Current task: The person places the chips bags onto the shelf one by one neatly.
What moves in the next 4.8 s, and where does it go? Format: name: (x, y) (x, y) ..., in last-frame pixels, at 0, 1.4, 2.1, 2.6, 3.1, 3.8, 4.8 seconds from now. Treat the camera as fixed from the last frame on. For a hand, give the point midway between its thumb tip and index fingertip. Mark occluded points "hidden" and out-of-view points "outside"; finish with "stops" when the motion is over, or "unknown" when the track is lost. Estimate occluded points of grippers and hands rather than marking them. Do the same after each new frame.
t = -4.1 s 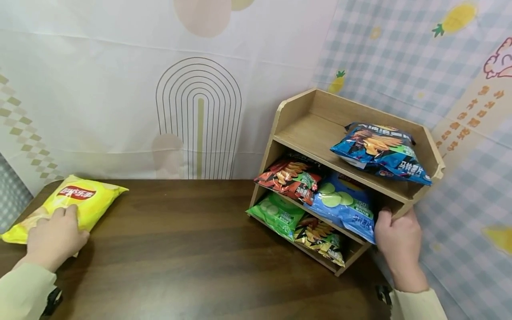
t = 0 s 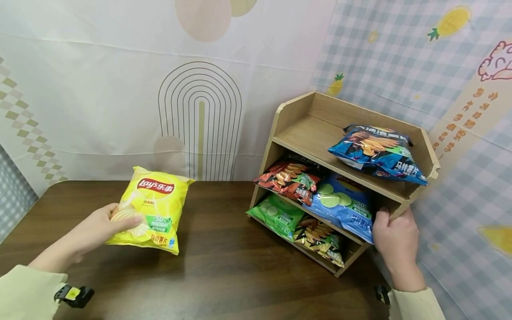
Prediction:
yellow Lay's chips bag: (152, 210) (225, 178) (266, 169) (296, 146) (306, 134) (308, 134) (310, 129)
left hand: (138, 214) (209, 187) (249, 177) (278, 155) (278, 133) (291, 149) (286, 140)

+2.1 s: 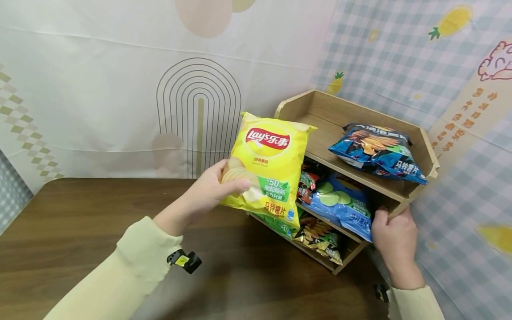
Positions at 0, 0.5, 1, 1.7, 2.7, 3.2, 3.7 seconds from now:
yellow Lay's chips bag: (266, 167) (297, 145) (307, 132) (309, 132) (311, 127) (313, 125) (318, 122)
left hand: (249, 175) (279, 154) (279, 132) (292, 148) (286, 139) (301, 151) (324, 151)

